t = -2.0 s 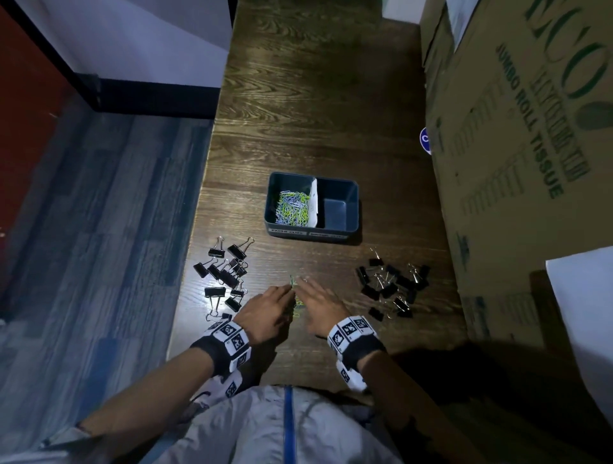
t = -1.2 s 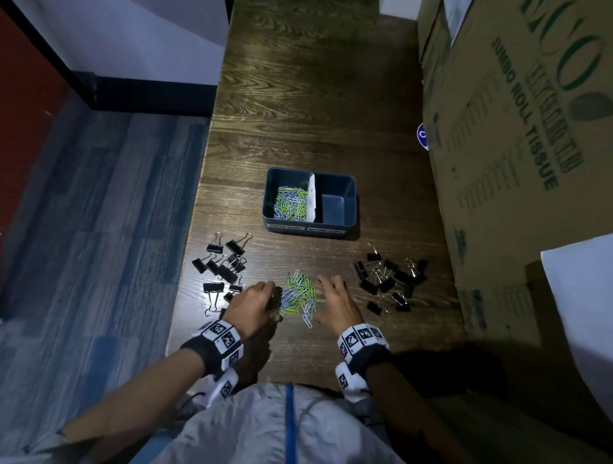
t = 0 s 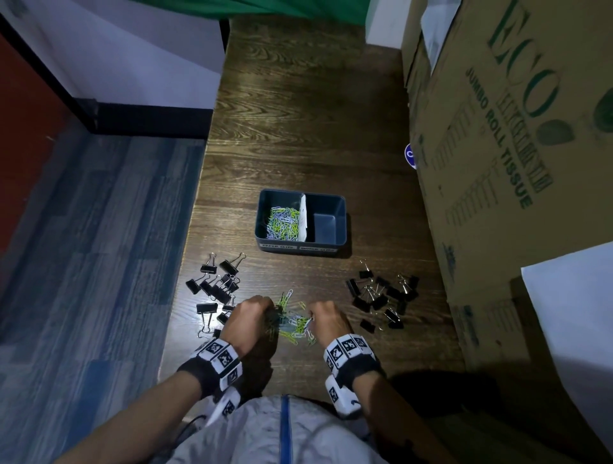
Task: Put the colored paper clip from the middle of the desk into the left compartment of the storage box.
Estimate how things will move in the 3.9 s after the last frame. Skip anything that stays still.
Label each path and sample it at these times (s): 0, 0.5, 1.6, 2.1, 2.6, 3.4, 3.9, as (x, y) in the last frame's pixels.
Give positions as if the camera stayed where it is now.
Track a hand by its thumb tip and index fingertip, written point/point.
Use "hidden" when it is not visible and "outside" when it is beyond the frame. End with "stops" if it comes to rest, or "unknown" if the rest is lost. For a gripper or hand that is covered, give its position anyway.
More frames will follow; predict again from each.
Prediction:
small bunch of colored paper clips: (308, 323) (307, 287) hidden hidden hidden hidden hidden
left hand: (260, 317)/(272, 311) (285, 215)/(284, 207) (268, 331)/(281, 310) (290, 341)/(293, 306) (282, 345)/(283, 314) (281, 261)/(281, 259) (265, 245)/(270, 241)
right hand: (316, 317)/(308, 312) (312, 288)/(311, 286) (307, 330)/(298, 311) (306, 345)/(302, 300) (301, 337)/(294, 315) (311, 313)/(310, 307) (293, 226)/(292, 221)

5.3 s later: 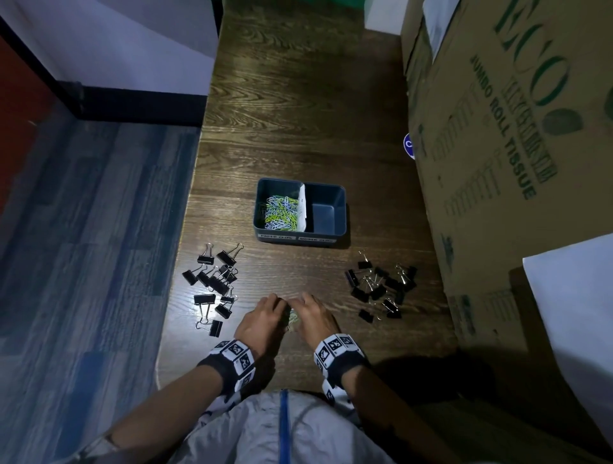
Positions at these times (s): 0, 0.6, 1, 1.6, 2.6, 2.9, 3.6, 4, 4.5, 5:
small bunch of colored paper clips: hidden (306, 306) (306, 268) hidden hidden hidden hidden hidden hidden hidden
small bunch of colored paper clips: hidden hidden hidden hidden hidden (300, 313) (297, 248) hidden hidden hidden
left hand: (278, 334)/(284, 303) (274, 291)/(278, 288) (283, 207)/(275, 198) (264, 324)/(267, 296) (283, 323)/(288, 300) (285, 314)/(286, 311) (273, 214)/(276, 206) (275, 313)/(274, 300) (280, 331)/(285, 307) (283, 333)/(285, 310)
right hand: (299, 330)/(287, 305) (309, 313)/(308, 302) (308, 274)/(307, 278) (310, 294)/(298, 267) (304, 323)/(291, 309) (305, 318)/(296, 313) (300, 258)/(296, 255) (298, 227)/(294, 219) (301, 331)/(288, 313) (303, 324)/(292, 320)

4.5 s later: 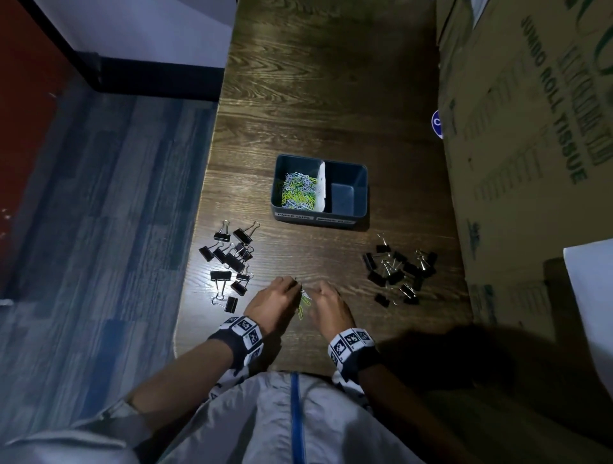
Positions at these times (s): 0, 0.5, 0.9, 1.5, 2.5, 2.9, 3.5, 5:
group of black binder clips: (398, 272) (398, 272) (398, 272) (398, 272) (398, 272) (398, 272) (398, 272) (410, 258)
left hand: (294, 311)/(300, 288) (297, 313)/(300, 291) (288, 304)/(296, 284) (295, 304)/(296, 299) (275, 272)/(285, 268) (288, 304)/(299, 289) (300, 299)/(297, 302) (268, 192)/(272, 187)
right hand: (315, 312)/(302, 293) (318, 305)/(306, 300) (303, 311)/(306, 286) (311, 295)/(314, 298) (320, 209)/(322, 205) (325, 310)/(317, 303) (320, 305)/(316, 309) (368, 249)/(371, 240)

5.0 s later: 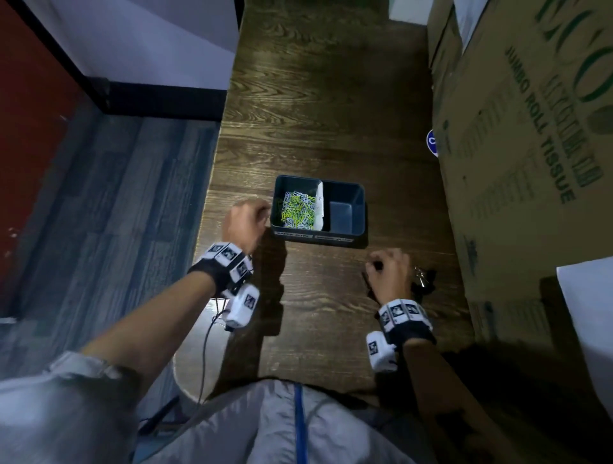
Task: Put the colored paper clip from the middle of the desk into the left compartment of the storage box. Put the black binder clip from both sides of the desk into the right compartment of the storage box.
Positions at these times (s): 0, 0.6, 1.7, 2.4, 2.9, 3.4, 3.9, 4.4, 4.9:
group of black binder clips: hidden (259, 267) (293, 286) (293, 276) (306, 290) (302, 295) (294, 302) (302, 294) (310, 300)
group of black binder clips: (407, 277) (384, 276) (326, 286) (322, 296) (334, 298) (325, 295) (317, 298) (328, 300) (322, 298)
left hand: (268, 212)/(272, 207) (280, 283)/(270, 249) (277, 320)/(279, 282) (296, 318)/(288, 275) (300, 309)/(306, 261) (293, 309)/(307, 282) (279, 339)/(284, 279) (304, 310)/(290, 249) (302, 309)/(315, 273)
right hand: (367, 266)/(370, 257) (349, 278)/(368, 256) (318, 316)/(329, 279) (307, 302)/(316, 267) (337, 342)/(348, 288) (334, 324)/(329, 284) (309, 314)/(315, 260) (322, 315)/(337, 269) (328, 304)/(318, 275)

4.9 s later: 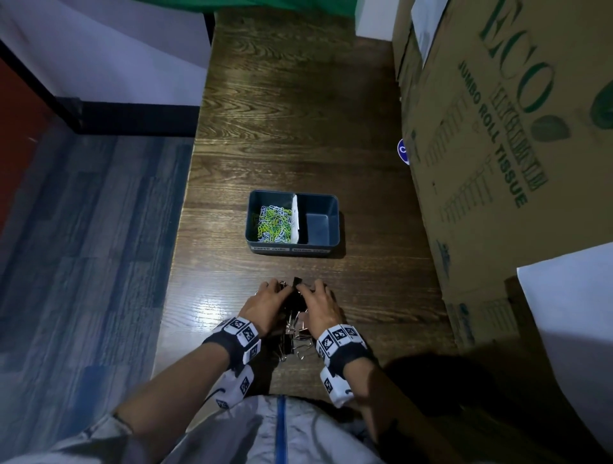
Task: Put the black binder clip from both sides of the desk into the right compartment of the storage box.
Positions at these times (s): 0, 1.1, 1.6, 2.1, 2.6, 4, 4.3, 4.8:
group of black binder clips: (289, 314) (283, 328) (270, 328) (284, 323) (287, 320) (290, 322) (281, 340) (296, 292)
group of black binder clips: (301, 311) (316, 333) (304, 328) (304, 329) (313, 333) (311, 345) (312, 353) (312, 353)
left hand: (282, 324)/(294, 286) (288, 256)/(294, 249) (260, 357)/(268, 289) (276, 316)/(287, 285) (278, 299)/(280, 294) (293, 283)/(295, 283) (315, 231)/(313, 221) (295, 292)/(292, 269)
right hand: (308, 316)/(298, 288) (327, 228)/(330, 223) (306, 341)/(304, 286) (303, 314)/(300, 294) (320, 295)/(316, 299) (309, 315)/(309, 305) (319, 297)/(313, 291) (321, 243)/(323, 232)

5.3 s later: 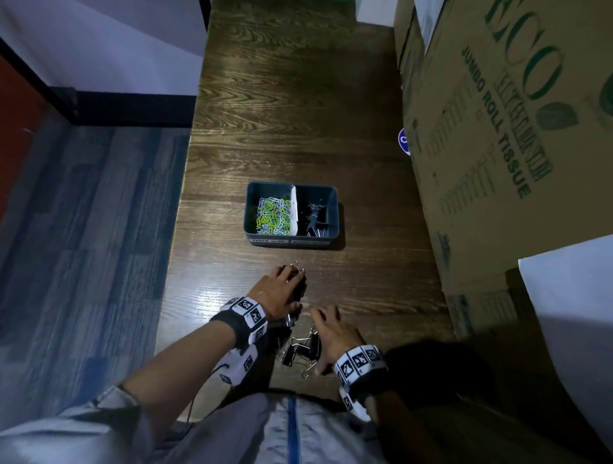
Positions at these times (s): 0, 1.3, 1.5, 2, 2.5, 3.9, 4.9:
group of black binder clips: (292, 297) (281, 308) (285, 306) (286, 315) (277, 314) (290, 308) (293, 292)
group of black binder clips: (304, 349) (306, 320) (310, 320) (312, 326) (306, 315) (320, 296) (302, 334)
left hand: (299, 305)/(302, 270) (272, 314)/(278, 310) (282, 294)/(286, 294) (293, 227)/(299, 221) (267, 366)/(257, 298) (306, 232)/(312, 218) (294, 294)/(302, 269)
right hand: (323, 375)/(310, 313) (313, 311)/(306, 302) (322, 302)/(314, 297) (328, 218)/(328, 199) (319, 344)/(307, 286) (323, 297)/(318, 290) (309, 345)/(308, 306)

